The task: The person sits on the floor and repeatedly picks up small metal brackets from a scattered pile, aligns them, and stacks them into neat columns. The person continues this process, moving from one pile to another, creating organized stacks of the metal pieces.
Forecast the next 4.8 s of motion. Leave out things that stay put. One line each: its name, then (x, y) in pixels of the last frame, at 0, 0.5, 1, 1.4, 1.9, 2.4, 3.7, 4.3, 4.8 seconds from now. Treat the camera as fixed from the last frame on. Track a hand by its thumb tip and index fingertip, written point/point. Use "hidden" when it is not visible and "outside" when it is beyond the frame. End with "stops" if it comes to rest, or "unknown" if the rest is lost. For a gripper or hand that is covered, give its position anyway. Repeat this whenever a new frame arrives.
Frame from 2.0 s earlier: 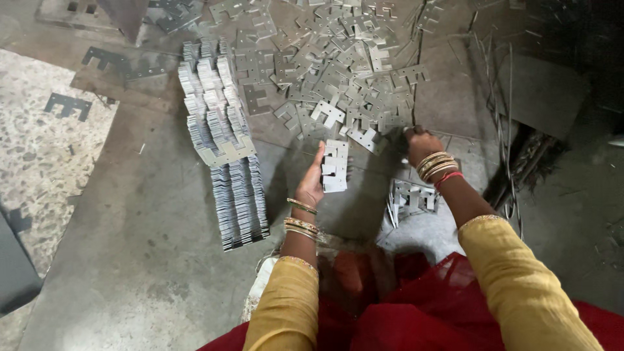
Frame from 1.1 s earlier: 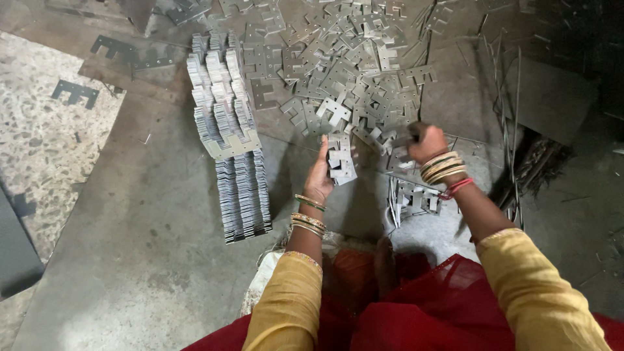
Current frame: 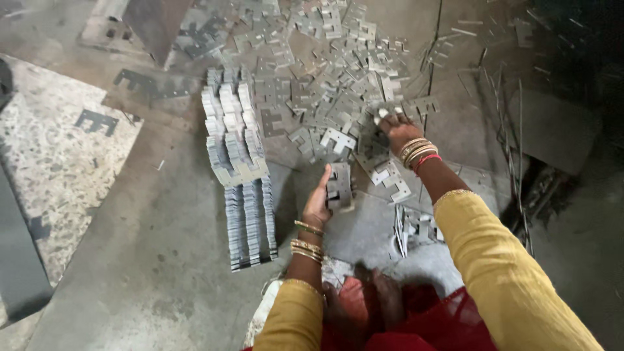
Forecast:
bunch of E-shaped metal plates: (339, 187) (337, 188) (327, 185) (324, 189) (326, 191) (320, 190) (335, 189) stops
left hand: (327, 166)/(347, 172) (315, 162)/(338, 170) (305, 160)/(329, 166) (295, 165)/(330, 167) (305, 166)/(329, 169) (299, 167)/(324, 171) (316, 166)/(333, 167) (320, 167)/(330, 167) (323, 167)/(329, 169)
right hand: (395, 136)/(381, 123) (376, 175)/(366, 155) (360, 160)/(358, 154) (368, 180)/(374, 178) (371, 142)/(367, 120) (351, 158)/(346, 139) (379, 174)/(380, 152) (391, 159)/(379, 144) (384, 163)/(372, 147)

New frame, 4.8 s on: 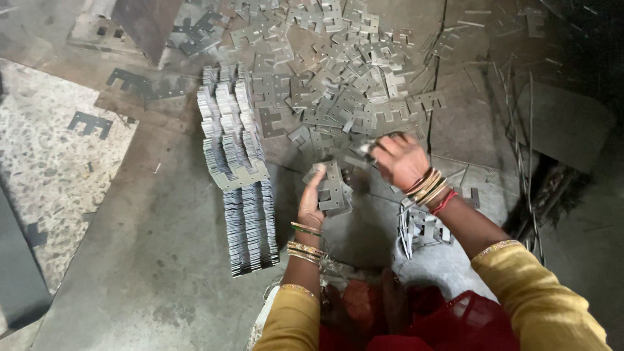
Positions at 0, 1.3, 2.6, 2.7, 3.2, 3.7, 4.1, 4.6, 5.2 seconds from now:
bunch of E-shaped metal plates: (331, 189) (331, 189) (332, 192) (332, 191) (330, 195) (327, 197) (322, 197) (326, 195) (314, 200)
left hand: (321, 168)/(328, 169) (321, 166)/(330, 170) (329, 168)/(337, 169) (326, 165)/(340, 173) (325, 174)/(333, 175) (323, 173)/(333, 177) (303, 165)/(325, 169) (304, 168)/(323, 170) (286, 168)/(320, 179)
right hand: (385, 163)/(372, 147) (390, 174)/(378, 160) (388, 156)/(383, 140) (386, 166)/(382, 147) (388, 180)/(391, 170) (356, 164)/(355, 159) (345, 168)/(362, 150) (365, 155)/(370, 148) (368, 185)/(372, 169)

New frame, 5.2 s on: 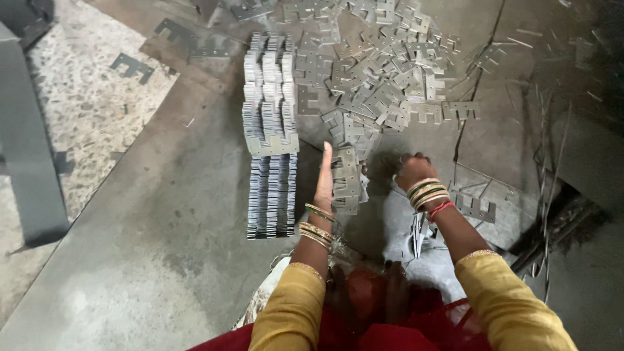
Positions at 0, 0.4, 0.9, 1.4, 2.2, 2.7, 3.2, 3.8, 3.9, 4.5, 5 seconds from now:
bunch of E-shaped metal plates: (346, 180) (348, 182) (356, 189) (367, 212) (365, 196) (343, 196) (240, 166) (263, 151) stops
left hand: (325, 144)/(356, 162) (337, 149)/(354, 158) (376, 195)/(369, 157) (375, 188)/(360, 189) (342, 166)/(345, 166) (291, 127)/(304, 127) (190, 140)/(226, 134) (216, 107)/(219, 104) (256, 96)/(251, 86) (337, 73)/(295, 49) (362, 99)/(332, 66)
right hand: (399, 178)/(406, 163) (400, 162)/(401, 151) (386, 206)/(404, 170) (382, 223)/(392, 188) (369, 216)/(381, 177) (339, 203)/(352, 177) (259, 191)/(256, 141) (285, 156)/(309, 117) (315, 130)/(334, 101) (399, 69)/(413, 46) (386, 78)/(399, 54)

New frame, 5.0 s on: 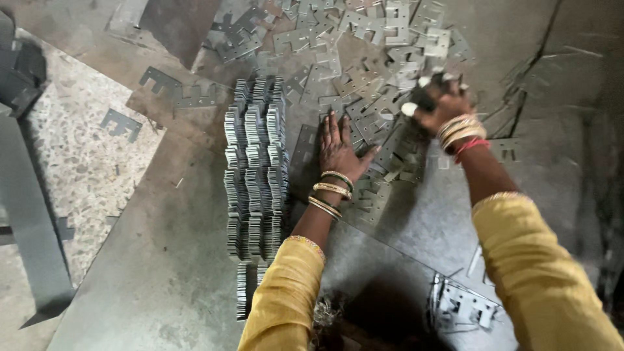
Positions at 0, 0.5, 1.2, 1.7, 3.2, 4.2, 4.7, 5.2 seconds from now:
bunch of E-shaped metal plates: hidden hidden (349, 192) (347, 211) (356, 224) (375, 232) (378, 239) (379, 236)
left hand: (379, 150)/(342, 115) (382, 180)/(354, 143) (359, 205)/(360, 205) (345, 205)/(344, 199) (332, 200)/(361, 201) (371, 216)/(377, 203) (384, 228)/(382, 208) (384, 224)/(378, 204)
right hand: (410, 115)/(424, 85) (430, 180)/(435, 149) (392, 193)/(403, 169) (440, 180)/(442, 170) (408, 240)/(399, 207) (508, 176)/(497, 164) (468, 196)/(465, 187) (496, 180)/(497, 158)

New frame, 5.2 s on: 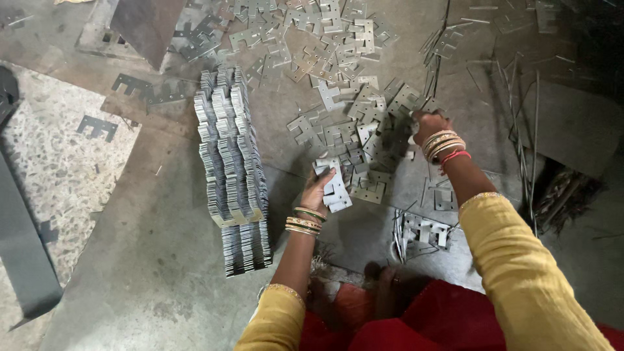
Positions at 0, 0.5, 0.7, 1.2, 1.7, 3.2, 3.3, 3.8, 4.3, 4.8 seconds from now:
bunch of E-shaped metal plates: (332, 184) (333, 183) (334, 186) (340, 187) (332, 188) (326, 178) (326, 178) (295, 173) (295, 179) (310, 184)
left hand: (334, 172)/(329, 160) (335, 173)/(332, 165) (336, 177)/(335, 170) (314, 162)/(347, 162) (316, 160)/(339, 169) (326, 165)/(325, 160) (331, 168)/(328, 162) (276, 154)/(290, 152) (280, 159)/(294, 157) (275, 157)/(306, 152)
right hand: (419, 137)/(418, 120) (405, 170)/(407, 147) (402, 164)/(401, 153) (377, 168)/(371, 148) (409, 149)/(403, 143) (363, 165)/(357, 157) (360, 169)/(354, 161) (346, 167)/(347, 154) (346, 158)/(341, 146) (380, 173)/(388, 155)

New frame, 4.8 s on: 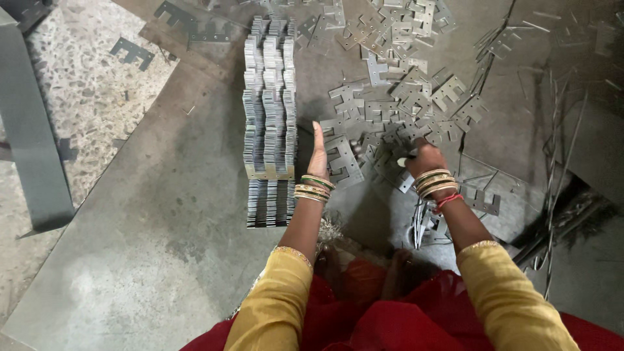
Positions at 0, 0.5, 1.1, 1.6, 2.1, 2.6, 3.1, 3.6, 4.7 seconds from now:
bunch of E-shaped metal plates: (340, 158) (345, 161) (346, 168) (348, 168) (351, 169) (347, 166) stops
left hand: (313, 123)/(340, 126) (324, 131)/(330, 134) (334, 139)/(344, 142) (325, 136)/(352, 149) (326, 137)/(349, 145) (324, 140)/(341, 141) (329, 141)/(335, 142) (342, 144)/(346, 145) (338, 142)/(345, 143)
right hand: (405, 162)/(416, 146) (421, 154)/(427, 140) (408, 165)/(407, 153) (395, 182)/(400, 164) (382, 157)/(391, 139) (402, 140)/(405, 128) (414, 160)/(420, 143) (402, 148)/(408, 140) (385, 165)/(384, 146)

